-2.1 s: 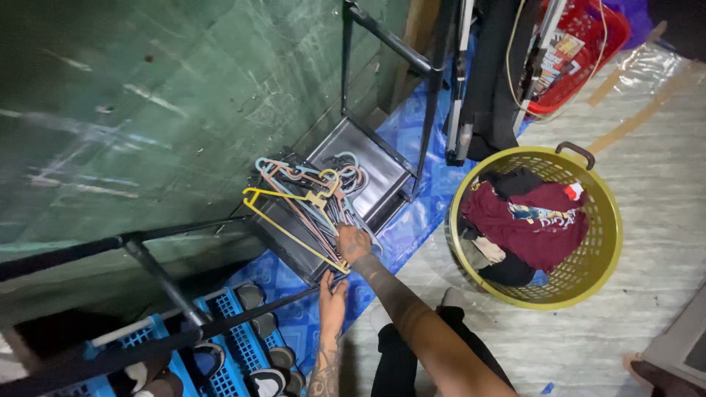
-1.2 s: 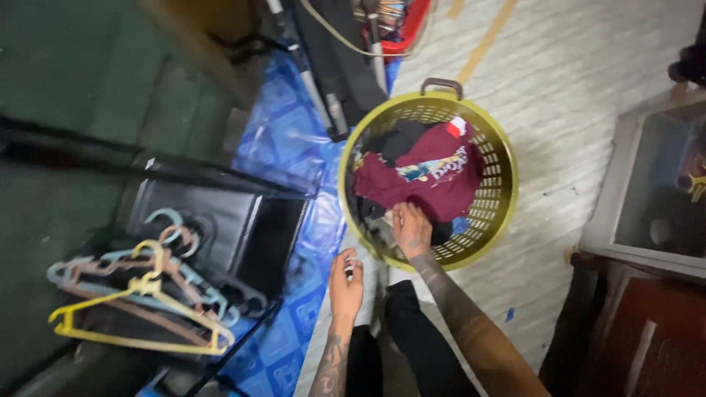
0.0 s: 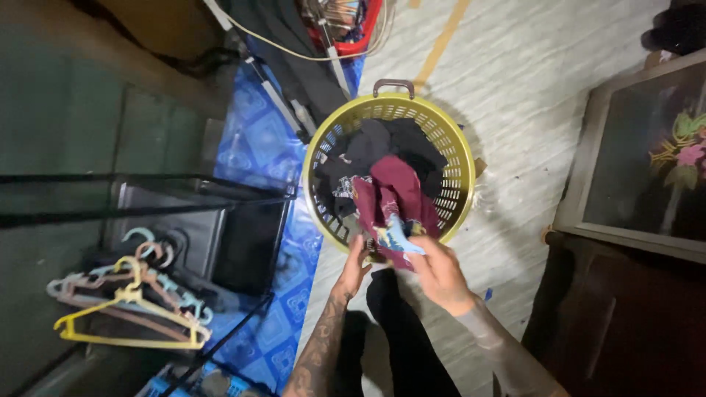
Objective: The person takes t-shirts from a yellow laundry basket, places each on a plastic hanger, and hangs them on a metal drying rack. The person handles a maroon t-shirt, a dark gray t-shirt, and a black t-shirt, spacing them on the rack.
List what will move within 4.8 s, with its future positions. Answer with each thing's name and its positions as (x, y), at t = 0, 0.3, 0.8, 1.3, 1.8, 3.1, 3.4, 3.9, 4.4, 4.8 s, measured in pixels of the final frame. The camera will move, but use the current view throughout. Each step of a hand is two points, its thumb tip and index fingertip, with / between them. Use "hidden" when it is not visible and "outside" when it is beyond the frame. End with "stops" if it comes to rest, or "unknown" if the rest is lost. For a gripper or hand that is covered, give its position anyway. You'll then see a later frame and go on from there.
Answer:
maroon t-shirt: (394, 212) (406, 276) (435, 325) (438, 319) (307, 304) (332, 364) (393, 373) outside (254, 343) (311, 313)
left hand: (360, 233)/(356, 236) (386, 300)/(358, 266) (313, 354)/(315, 328) unknown
right hand: (410, 252)/(404, 246) (477, 343)/(468, 339) outside (555, 287)/(608, 234) outside/(329, 394) unknown

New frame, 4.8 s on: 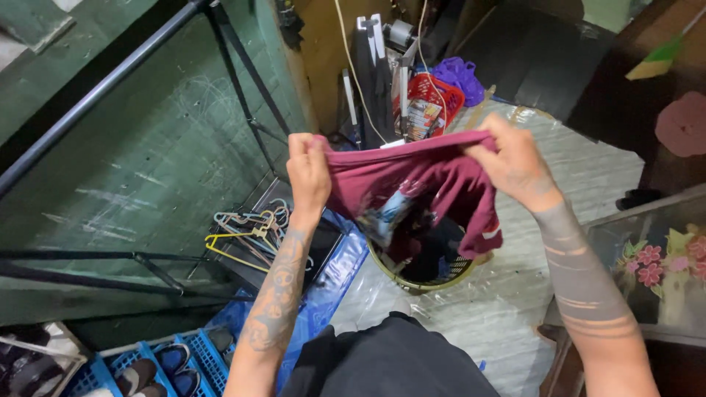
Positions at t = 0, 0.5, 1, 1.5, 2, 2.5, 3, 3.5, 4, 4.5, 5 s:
maroon t-shirt: (408, 193) (407, 194) (426, 224) (428, 188) (402, 276) (395, 329) (406, 280) (398, 315) (392, 279) (336, 233) (324, 263)
left hand: (314, 140)/(317, 144) (312, 146)/(325, 144) (321, 287)/(331, 282) (309, 142)/(332, 123) (317, 230)/(331, 228) (305, 356)/(313, 360) (282, 299)/(310, 279) (361, 374)/(369, 345) (354, 298)/(354, 288) (297, 243)/(297, 237) (313, 314)/(321, 311)
right hand: (470, 148)/(477, 144) (521, 177)/(518, 180) (477, 331)/(483, 337) (592, 170)/(565, 162) (500, 247)/(486, 236) (490, 371)/(490, 375) (539, 296)/(514, 287) (480, 345)/(475, 347) (424, 252)/(414, 254) (377, 203)/(369, 204) (395, 260)/(401, 269)

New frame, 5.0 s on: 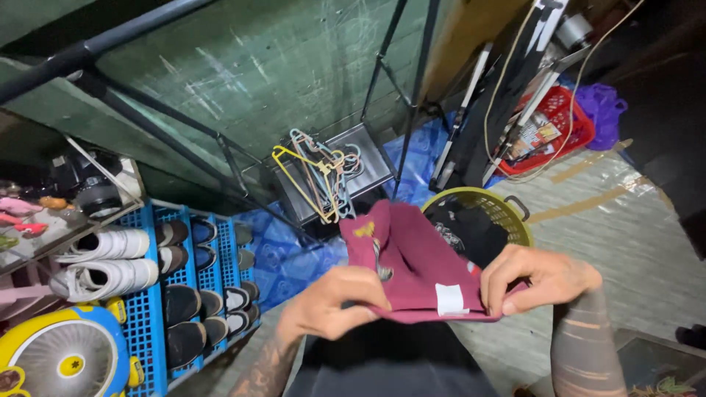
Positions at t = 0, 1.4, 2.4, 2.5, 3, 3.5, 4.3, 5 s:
maroon t-shirt: (414, 265) (313, 231) (473, 243) (492, 253) (453, 262) (459, 237) (541, 280) (532, 274)
yellow plastic hanger: (309, 179) (295, 168) outside outside (517, 250) (564, 227) (609, 248) (659, 242)
left hand: (379, 309)/(387, 309) (309, 271)/(322, 288) (455, 309)/(459, 318) (459, 310)/(469, 315) (437, 174)/(454, 169) (455, 151)/(463, 142) (547, 211)/(551, 203) (500, 193)/(493, 165)
right hand: (500, 312)/(494, 319) (313, 190)/(314, 189) outside/(623, 338) (685, 385)/(578, 355) (539, 309)/(456, 274) (589, 257)/(561, 220) (554, 238)/(530, 226) (655, 238)/(619, 221)

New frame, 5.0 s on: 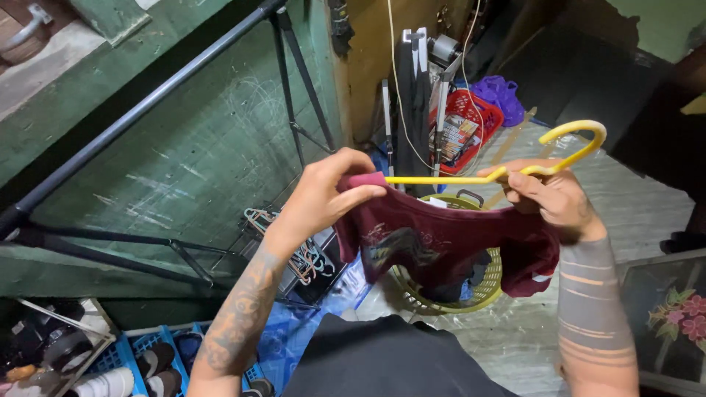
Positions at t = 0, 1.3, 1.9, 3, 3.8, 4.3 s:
maroon t-shirt: (441, 240) (436, 231) (447, 230) (455, 247) (506, 199) (465, 189)
yellow plastic hanger: (491, 180) (526, 163) (491, 178) (482, 147) (608, 129) (584, 115)
left hand: (383, 191)/(372, 173) (332, 175)/(346, 148) (353, 176)/(355, 167) (446, 238)/(445, 231) (420, 80)/(424, 82) (354, 99)/(352, 93)
right hand: (509, 178)/(486, 176) (547, 164)/(531, 160) (509, 182)/(486, 175) (479, 115)/(490, 102) (604, 80)/(595, 91) (578, 82)/(578, 102)

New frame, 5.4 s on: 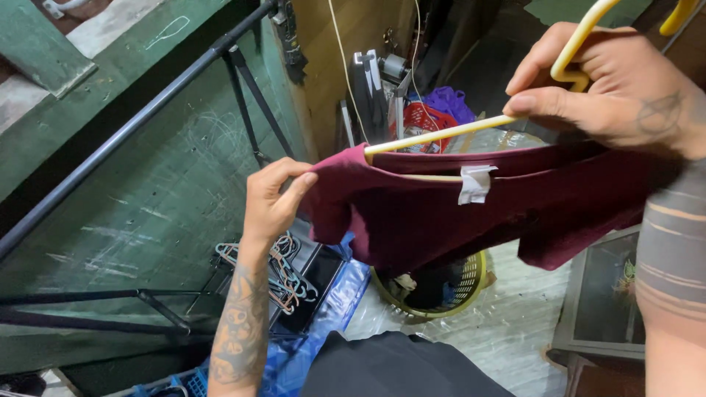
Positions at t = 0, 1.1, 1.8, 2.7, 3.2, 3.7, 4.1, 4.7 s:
maroon t-shirt: (463, 210) (452, 212) (396, 170) (415, 190) (436, 198) (439, 208) (460, 208) (457, 255)
yellow plastic hanger: (513, 121) (457, 112) (396, 59) (453, 90) (472, 101) (475, 116) (471, 117) (457, 125)
left hand: (313, 174)/(315, 177) (361, 149)/(358, 146) (281, 90)/(271, 95) (309, 125)/(311, 112) (342, 133)/(344, 124) (378, 130)/(376, 132) (395, 165)/(403, 158) (479, 208)/(472, 189)
right hand: (511, 103)/(516, 95) (479, 123)/(467, 73) (566, 121)/(552, 110) (516, 116)/(511, 107) (542, 121)/(533, 111) (518, 140)/(521, 132) (524, 107)/(518, 98) (460, 126)/(449, 125)

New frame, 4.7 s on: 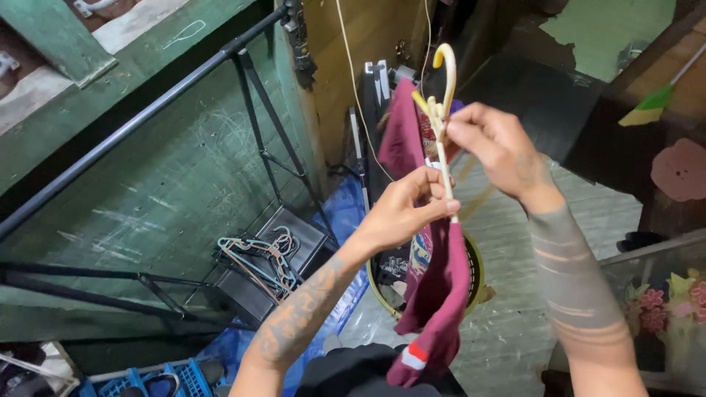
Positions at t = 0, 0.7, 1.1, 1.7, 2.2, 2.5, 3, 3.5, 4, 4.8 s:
maroon t-shirt: (430, 248) (407, 178) (371, 158) (305, 122) (288, 135) (289, 140) (297, 121) stops
yellow plastic hanger: (439, 127) (406, 64) (351, 67) (282, 49) (271, 69) (273, 73) (275, 82) (275, 82) hidden hidden
left hand: (458, 207)/(454, 189) (394, 173)/(382, 157) (347, 156)/(331, 141) (279, 112)/(266, 104) (271, 105)/(267, 97) (272, 106)/(265, 97) (269, 124)/(254, 112) (340, 208)/(338, 203) (402, 273)/(401, 269) (400, 277)/(394, 267)
right hand: (441, 128)/(433, 128) (424, 82)/(420, 73) (369, 80)/(365, 75) (299, 70)/(299, 63) (283, 90)/(282, 84) (287, 95)/(284, 87) (304, 101)/(305, 88) (397, 179)/(397, 173) (428, 276)/(425, 273) (412, 258)/(414, 254)

